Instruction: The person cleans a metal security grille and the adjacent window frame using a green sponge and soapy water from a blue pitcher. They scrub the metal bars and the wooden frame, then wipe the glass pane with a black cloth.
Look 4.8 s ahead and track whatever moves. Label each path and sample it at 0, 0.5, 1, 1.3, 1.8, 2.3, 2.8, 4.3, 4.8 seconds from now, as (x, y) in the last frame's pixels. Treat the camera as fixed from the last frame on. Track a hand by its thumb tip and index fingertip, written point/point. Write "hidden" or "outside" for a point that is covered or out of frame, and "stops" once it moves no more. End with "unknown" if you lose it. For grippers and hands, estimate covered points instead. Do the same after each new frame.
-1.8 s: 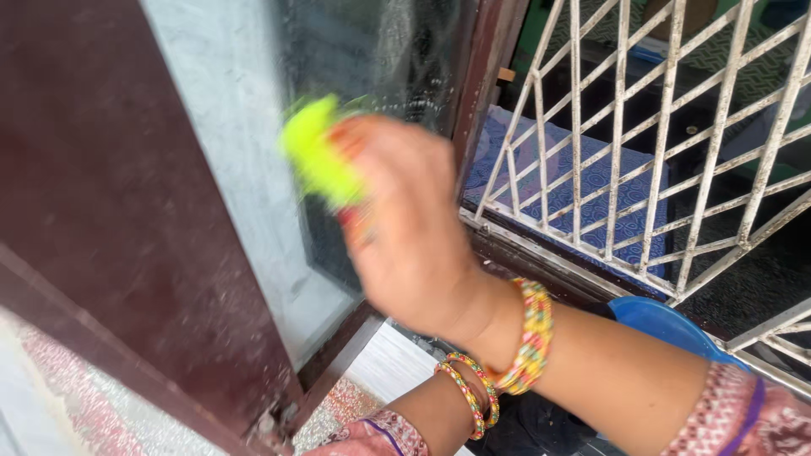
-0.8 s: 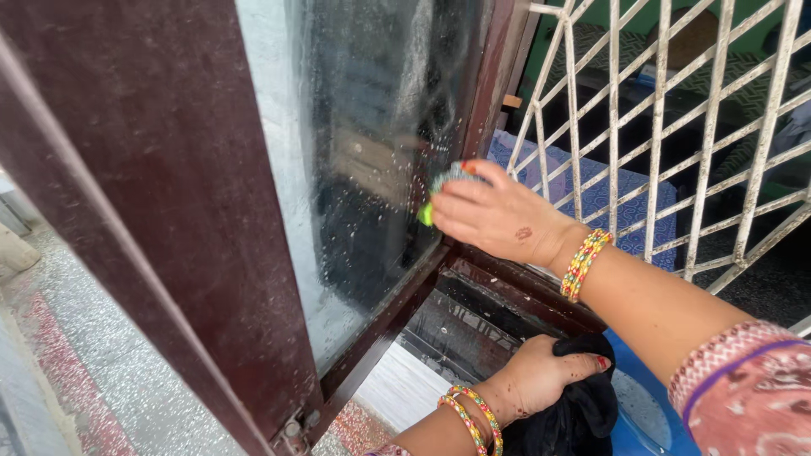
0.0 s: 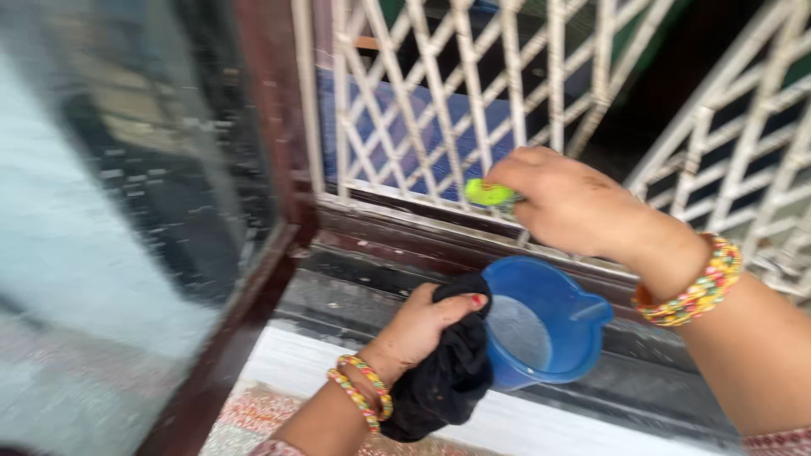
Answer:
green sponge with steel wool scrubber: (492, 194) (608, 355) (810, 413) outside outside outside outside outside outside
black cloth: (444, 370) (525, 376) (605, 407) (660, 438) (709, 419) (691, 417) (705, 432) outside (806, 199)
blue plastic pitcher: (537, 322) (537, 322) (765, 408) outside outside outside outside outside hidden
left hand: (480, 299)/(480, 309) (570, 316)/(564, 326) (664, 365)/(652, 375) (737, 417)/(696, 420) (752, 400)/(707, 393) (727, 384)/(674, 383) (745, 396)/(682, 393) outside outside
right hand: (526, 207)/(489, 185) (637, 375)/(592, 337) (765, 384)/(779, 363) (800, 451)/(801, 437) outside outside outside outside outside

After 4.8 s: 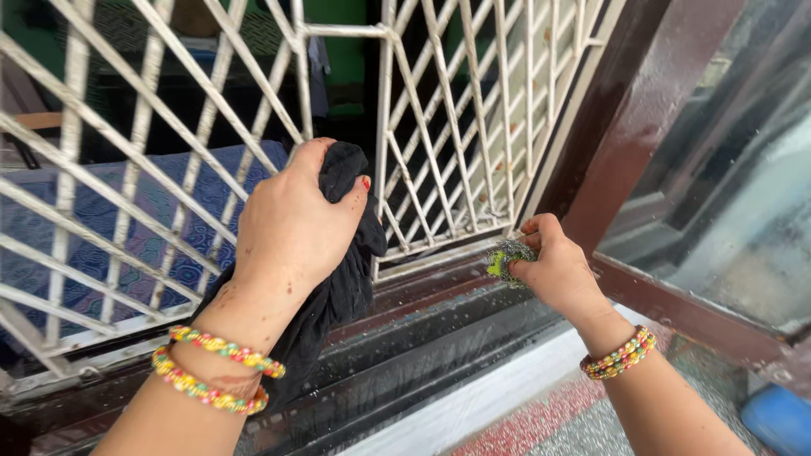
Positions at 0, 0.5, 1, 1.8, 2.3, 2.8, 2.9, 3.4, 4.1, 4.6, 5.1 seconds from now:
green sponge with steel wool scrubber: (509, 262) (403, 205) (412, 205) (371, 149) (386, 155) (407, 136) (412, 139) (403, 117) (435, 113) (422, 121) (410, 81)
black cloth: (332, 279) (277, 242) (196, 263) (183, 268) (183, 269) (182, 266) (181, 265) (183, 266) (199, 223) (215, 206) (329, 230)
left hand: (361, 185)/(331, 150) (302, 147)/(275, 131) (305, 163)/(270, 123) (308, 173)/(274, 127) (308, 173)/(275, 128) (311, 174)/(277, 128) (311, 175)/(278, 129) (310, 176)/(276, 132) (337, 110)/(292, 39) (365, 95)/(319, 38) (365, 92)/(322, 65)
right hand: (510, 264)/(526, 228) (408, 217)/(401, 190) (420, 237)/(390, 209) (387, 184)/(376, 138) (396, 179)/(389, 142) (413, 148)/(412, 122) (417, 150)/(415, 125) (405, 129)/(410, 110) (427, 120)/(435, 98) (419, 125)/(428, 106) (406, 93)/(417, 71)

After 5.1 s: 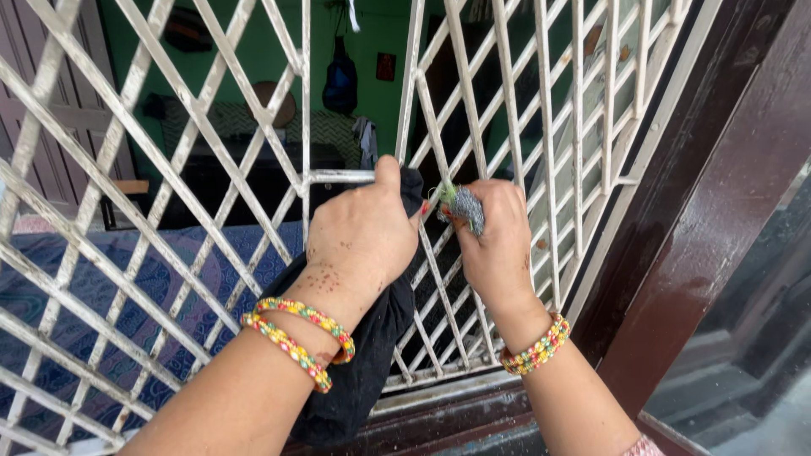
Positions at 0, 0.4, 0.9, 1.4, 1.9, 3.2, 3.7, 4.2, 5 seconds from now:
green sponge with steel wool scrubber: (461, 206) (495, 213) (501, 250) (506, 287) (472, 260) (463, 295) (489, 303) (497, 299) (509, 228)
right hand: (456, 216)/(469, 200) (486, 223)/(502, 207) (495, 250)/(507, 240) (498, 281)/(507, 272) (469, 269)/(481, 251) (469, 298)/(470, 275) (483, 304)/(492, 292) (494, 296)/(506, 285) (505, 239)/(521, 230)

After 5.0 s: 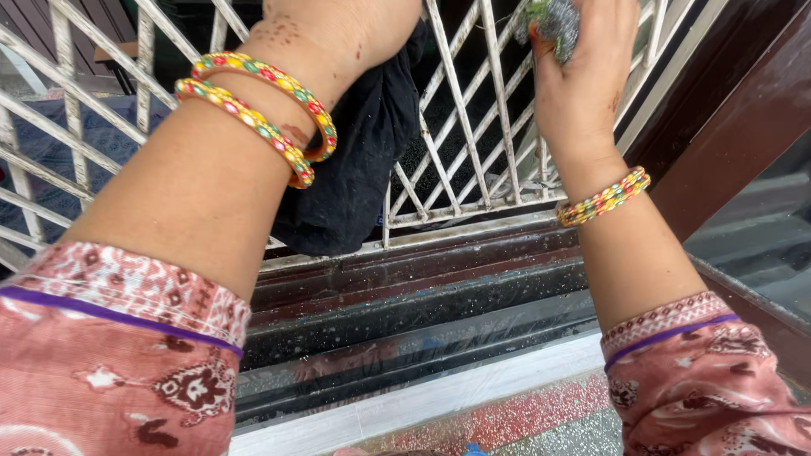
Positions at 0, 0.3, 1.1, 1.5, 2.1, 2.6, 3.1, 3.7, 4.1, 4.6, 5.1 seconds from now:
green sponge with steel wool scrubber: (550, 23) (541, 118) (533, 90) (537, 172) (550, 178) (558, 151) (560, 170) (527, 182) (532, 199) (505, 192) (497, 178)
black cloth: hidden hidden (350, 157) (344, 160) (338, 179) (342, 172) (340, 163) (338, 165) (345, 162) stops
right hand: (543, 44)/(567, 20) (536, 124)/(555, 112) (528, 107)/(549, 83) (531, 174)/(547, 157) (544, 180)/(561, 162) (551, 160)/(569, 140) (551, 175)/(570, 157) (519, 183)/(536, 169) (525, 200)/(540, 187) (501, 198)/(513, 177) (498, 181)/(507, 161)

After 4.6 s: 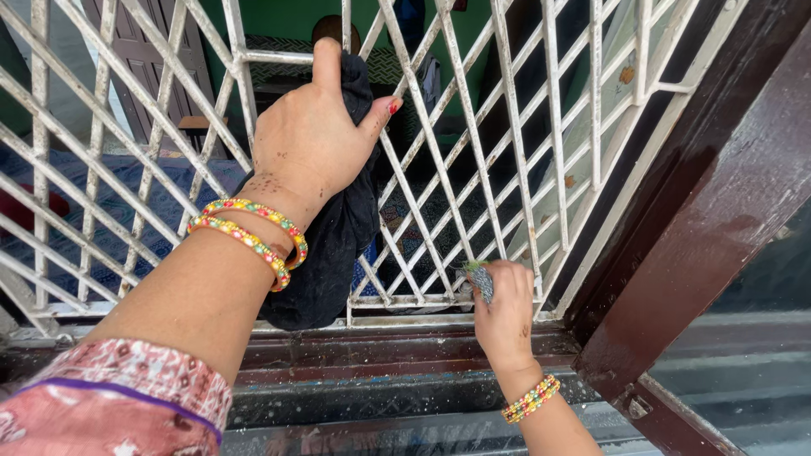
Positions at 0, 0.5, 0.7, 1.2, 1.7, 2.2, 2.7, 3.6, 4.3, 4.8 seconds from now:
green sponge with steel wool scrubber: (480, 280) (472, 267) (477, 274) (485, 288) (465, 281) (465, 303) (491, 292) (488, 304) (513, 300) (511, 305)
black cloth: (336, 241) (336, 242) (337, 241) (339, 245) (365, 257) (384, 255) (325, 261) (358, 256) stops
left hand: (390, 103)/(330, 56) (390, 105)/(333, 41) (391, 103)/(332, 41) (397, 105)/(338, 42) (423, 111)/(368, 56) (437, 130)/(399, 47) (383, 153)/(366, 62) (374, 132)/(387, 107) (373, 135)/(381, 113) (381, 133)/(379, 128)
right hand: (478, 285)/(487, 268) (474, 269)/(480, 252) (475, 276)/(483, 262) (482, 290)/(494, 275) (460, 281)/(471, 266) (472, 317)/(467, 285) (481, 301)/(504, 287) (487, 317)/(488, 292) (516, 321)/(514, 288) (520, 323)/(514, 293)

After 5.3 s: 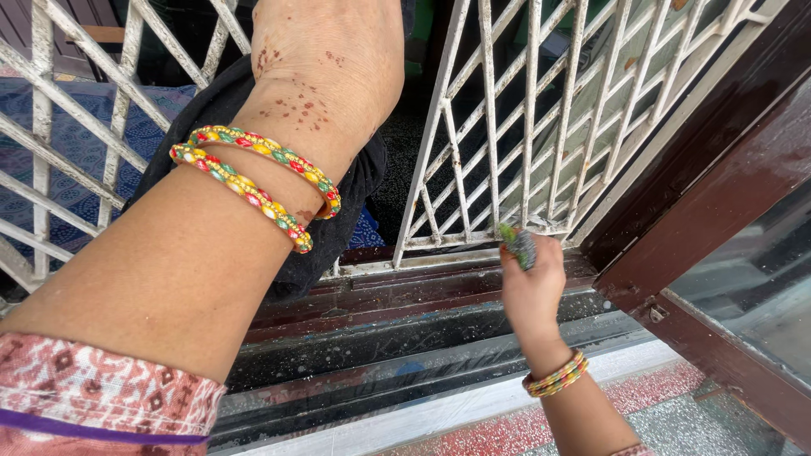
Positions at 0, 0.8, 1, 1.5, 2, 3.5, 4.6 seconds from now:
green sponge with steel wool scrubber: (517, 244) (454, 243) (416, 235) (345, 260) (355, 276) (257, 287) (310, 289)
black cloth: (348, 190) (350, 197) (330, 186) (239, 205) (208, 204) (202, 211) (192, 236)
left hand: (369, 33)/(367, 27) (372, 32)/(369, 31) (357, 22)/(348, 18) (200, 3)/outside outside (198, 35)/outside (214, 69)/outside
right hand: (505, 252)/(509, 237) (448, 255)/(453, 232) (431, 253)/(414, 217) (367, 256)/(341, 241) (376, 270)/(346, 258) (286, 282)/(269, 266) (336, 288)/(307, 266)

